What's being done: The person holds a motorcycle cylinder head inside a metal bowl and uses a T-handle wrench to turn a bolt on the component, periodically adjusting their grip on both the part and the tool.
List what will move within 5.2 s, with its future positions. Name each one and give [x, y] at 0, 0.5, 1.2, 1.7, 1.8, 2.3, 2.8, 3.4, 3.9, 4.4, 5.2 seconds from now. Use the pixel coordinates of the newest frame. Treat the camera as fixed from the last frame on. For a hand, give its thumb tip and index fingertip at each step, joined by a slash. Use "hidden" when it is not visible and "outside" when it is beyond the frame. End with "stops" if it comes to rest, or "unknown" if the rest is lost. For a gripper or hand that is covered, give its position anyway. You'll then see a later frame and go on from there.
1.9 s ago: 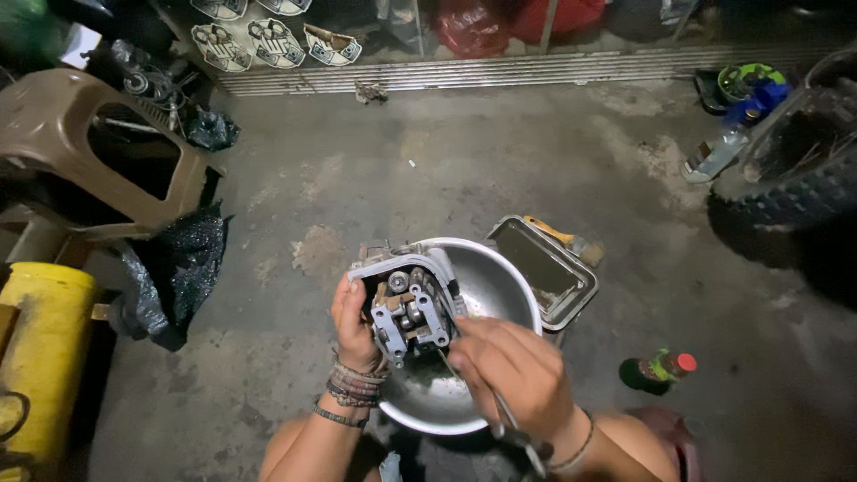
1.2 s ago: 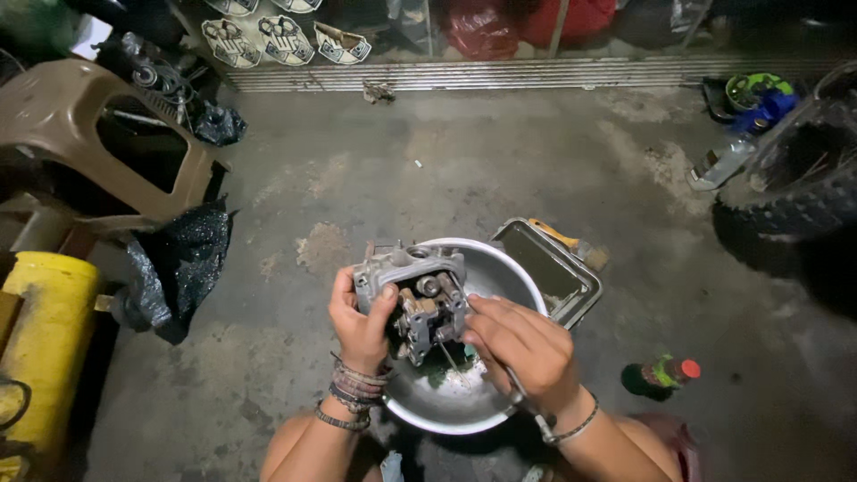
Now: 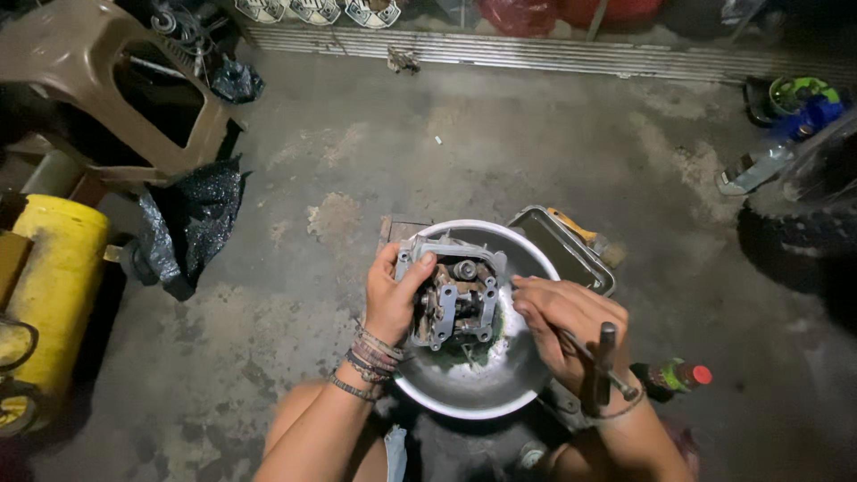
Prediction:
grey metal motorcycle cylinder head: [451, 292] [453, 296] [452, 300] [435, 282] [432, 281] [408, 268] [414, 267] [422, 270] [419, 272] [413, 268] [413, 297]
metal T-handle wrench: [572, 340] [578, 329] [542, 312] [573, 294] [573, 284] [593, 266] [641, 257] [641, 265] [655, 280] [601, 368] [503, 391]
left hand: [434, 254]/[421, 251] [439, 259]/[420, 254] [438, 258]/[425, 251] [406, 235]/[404, 244] [400, 234]/[404, 245] [365, 222]/[375, 250] [373, 226]/[380, 245] [376, 233]/[381, 250] [374, 234]/[376, 258] [358, 247]/[378, 242] [352, 286]/[390, 257]
right hand: [519, 300]/[509, 300] [524, 297]/[517, 304] [505, 303]/[513, 328] [516, 287]/[504, 309] [530, 275]/[514, 300] [578, 247]/[562, 271] [616, 240]/[611, 260] [617, 251]/[617, 272] [638, 277]/[628, 273] [549, 329]/[529, 311] [482, 361]/[469, 345]

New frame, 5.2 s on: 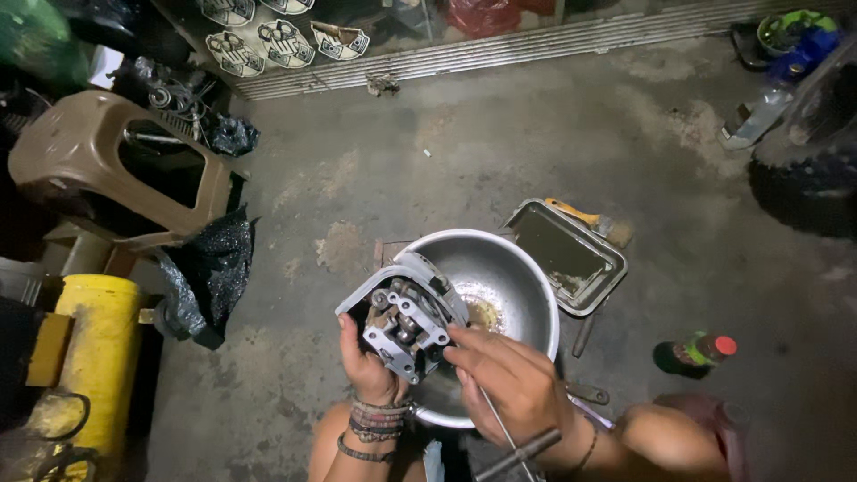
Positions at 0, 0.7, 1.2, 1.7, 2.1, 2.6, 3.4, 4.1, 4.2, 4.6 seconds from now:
grey metal motorcycle cylinder head: [404, 316] [410, 319] [419, 315] [415, 322] [423, 324] [429, 322] [420, 313] [401, 306] [397, 305] [406, 301]
metal T-handle wrench: [487, 399] [498, 386] [522, 376] [505, 382] [520, 372] [533, 368] [523, 369] [514, 393] [520, 381] [538, 358]
left hand: [342, 316]/[378, 280] [356, 320]/[372, 304] [369, 321]/[355, 304] [359, 326]/[368, 300] [365, 315]/[411, 285] [374, 314]/[392, 297] [378, 319]/[379, 324] [355, 321]/[350, 304] [353, 322]/[321, 304] [368, 310]/[348, 292]
right hand: [464, 371]/[448, 358] [470, 366]/[445, 352] [488, 341]/[467, 344] [474, 354]/[454, 350] [489, 341]/[464, 340] [498, 333]/[477, 339] [489, 339]/[469, 335] [479, 357]/[461, 360] [490, 361]/[471, 362] [502, 332]/[478, 348]

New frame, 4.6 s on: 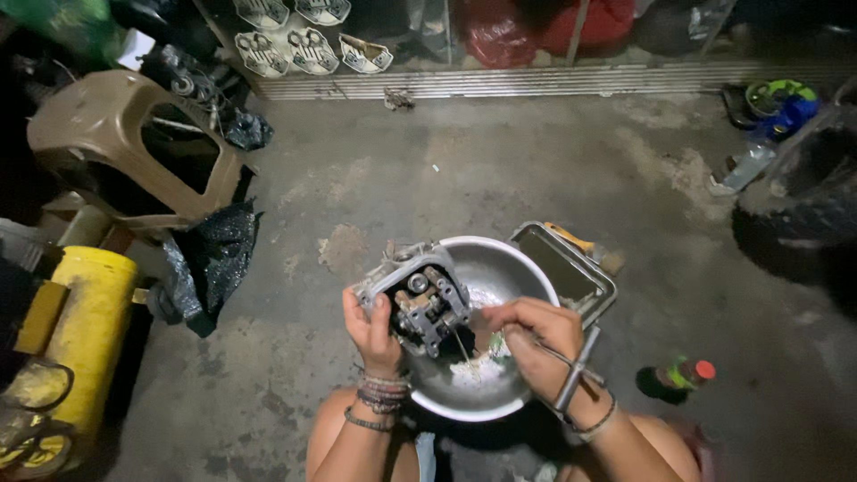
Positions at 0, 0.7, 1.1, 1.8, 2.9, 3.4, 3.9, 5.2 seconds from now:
grey metal motorcycle cylinder head: [415, 297] [402, 308] [406, 308] [416, 315] [417, 311] [405, 313] [399, 316] [440, 335]
metal T-handle wrench: [546, 349] [500, 427] [495, 417] [531, 397] [514, 343] [536, 378] [571, 369] [623, 442]
left hand: [379, 301]/[360, 283] [345, 311]/[358, 299] [360, 303]/[359, 295] [383, 297]/[380, 301] [373, 293]/[370, 298] [355, 296]/[363, 294] [343, 294]/[377, 277] [387, 308]/[407, 297]
right hand: [514, 323]/[491, 336] [471, 386]/[453, 392] [473, 375]/[450, 373] [506, 368]/[480, 365] [477, 335]/[455, 342] [507, 354]/[480, 351] [551, 361]/[551, 342] [603, 420]/[599, 404]

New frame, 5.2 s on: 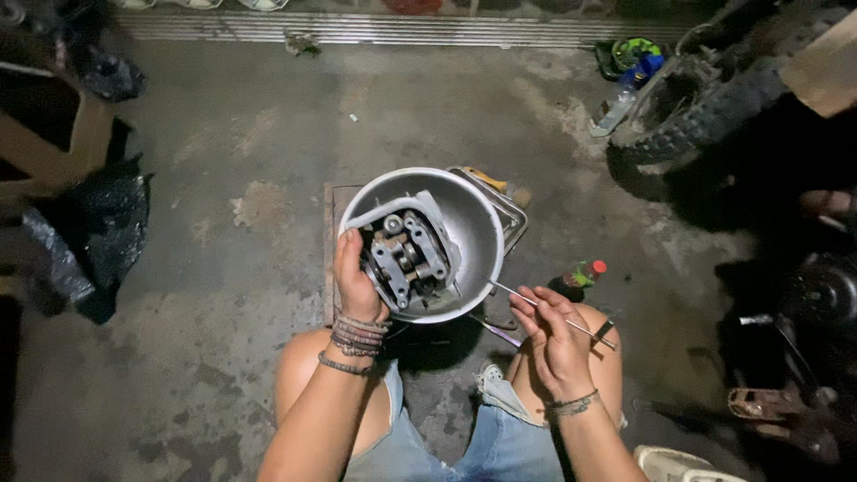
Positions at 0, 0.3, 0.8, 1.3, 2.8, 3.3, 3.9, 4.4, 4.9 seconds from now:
grey metal motorcycle cylinder head: [406, 250] [437, 256] [435, 251] [438, 250] [430, 251] [424, 245] [428, 241] [428, 241] [406, 242]
metal T-handle wrench: [556, 317] [558, 310] [557, 300] [576, 302] [522, 321] [520, 328] [560, 291] [574, 296] [597, 318]
left hand: [352, 231]/[369, 220] [385, 235]/[389, 243] [394, 220]/[399, 230] [393, 218]/[398, 228] [383, 233]/[387, 254] [375, 228]/[393, 215] [382, 215]/[396, 226] [384, 217]/[395, 224] [348, 224]/[379, 205]
right hand: [540, 304]/[536, 294] [550, 297]/[543, 285] [543, 286]/[540, 274] [553, 292]/[552, 277] [501, 294]/[489, 282] [506, 309]/[490, 296] [540, 274]/[543, 260] [558, 279]/[564, 261] [565, 303]/[561, 285]

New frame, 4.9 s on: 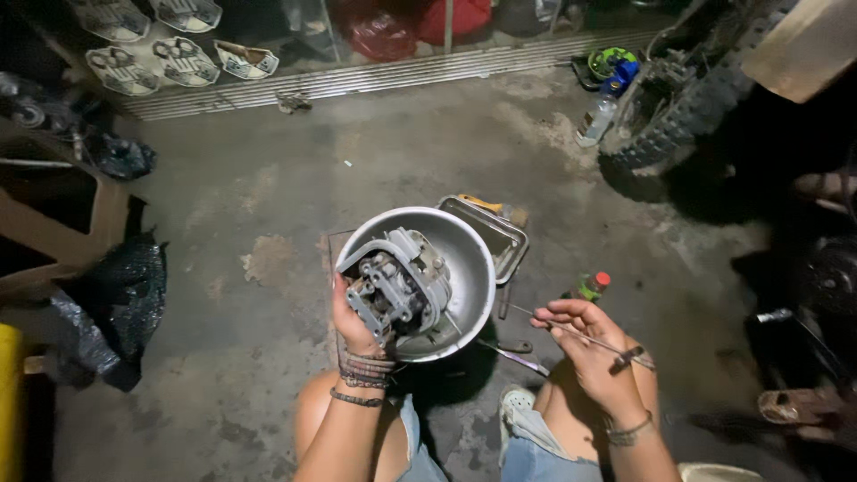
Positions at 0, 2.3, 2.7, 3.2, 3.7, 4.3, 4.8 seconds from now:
grey metal motorcycle cylinder head: [395, 284] [396, 333] [384, 353] [384, 352] [386, 349] [389, 346] [392, 318]
metal T-handle wrench: [589, 339] [548, 382] [510, 421] [498, 415] [504, 409] [531, 388] [500, 358]
left hand: [337, 275]/[366, 252] [341, 296]/[373, 279] [336, 313]/[368, 297] [333, 318]/[365, 301] [334, 321]/[366, 303] [336, 312]/[367, 291] [338, 282]/[365, 266]
right hand: [555, 327]/[550, 308] [491, 354]/[471, 345] [478, 407]/[449, 381] [471, 402]/[444, 378] [480, 395]/[449, 375] [479, 362]/[458, 350] [445, 319]/[432, 301]

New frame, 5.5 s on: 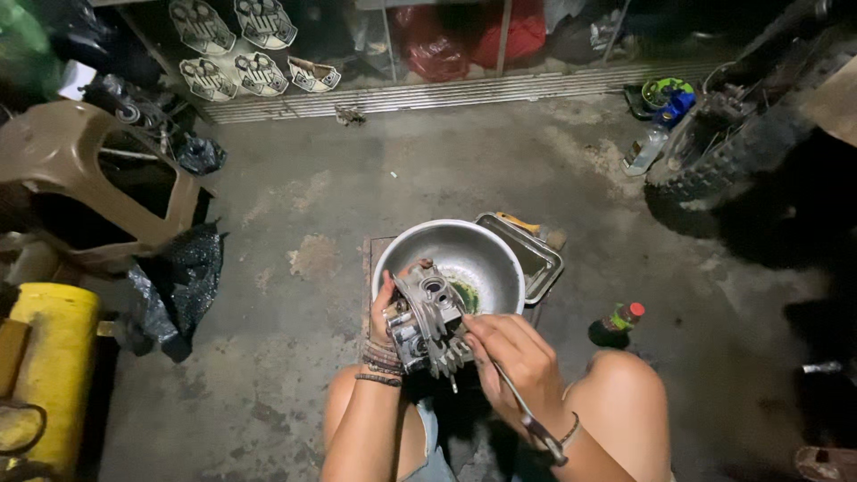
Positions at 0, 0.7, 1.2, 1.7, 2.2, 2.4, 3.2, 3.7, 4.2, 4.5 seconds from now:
metal T-handle wrench: [502, 375] [494, 385] [497, 386] [496, 386] [496, 367] [495, 377] [512, 386] [517, 384] [518, 377] [524, 377]
left hand: [388, 272]/[428, 264] [373, 272]/[412, 263] [371, 274]/[410, 264] [369, 273]/[410, 262] [379, 272]/[412, 259] [375, 272]/[411, 259] [364, 280]/[405, 266] [373, 276]/[413, 265] stops
right hand: [471, 338]/[463, 324] [455, 337]/[448, 326] [450, 338]/[445, 330] [448, 339]/[441, 330] [442, 316]/[434, 316] [442, 326]/[434, 322] [454, 339]/[446, 330] [462, 336]/[451, 331] [466, 332]/[458, 323] [466, 334]/[457, 324]

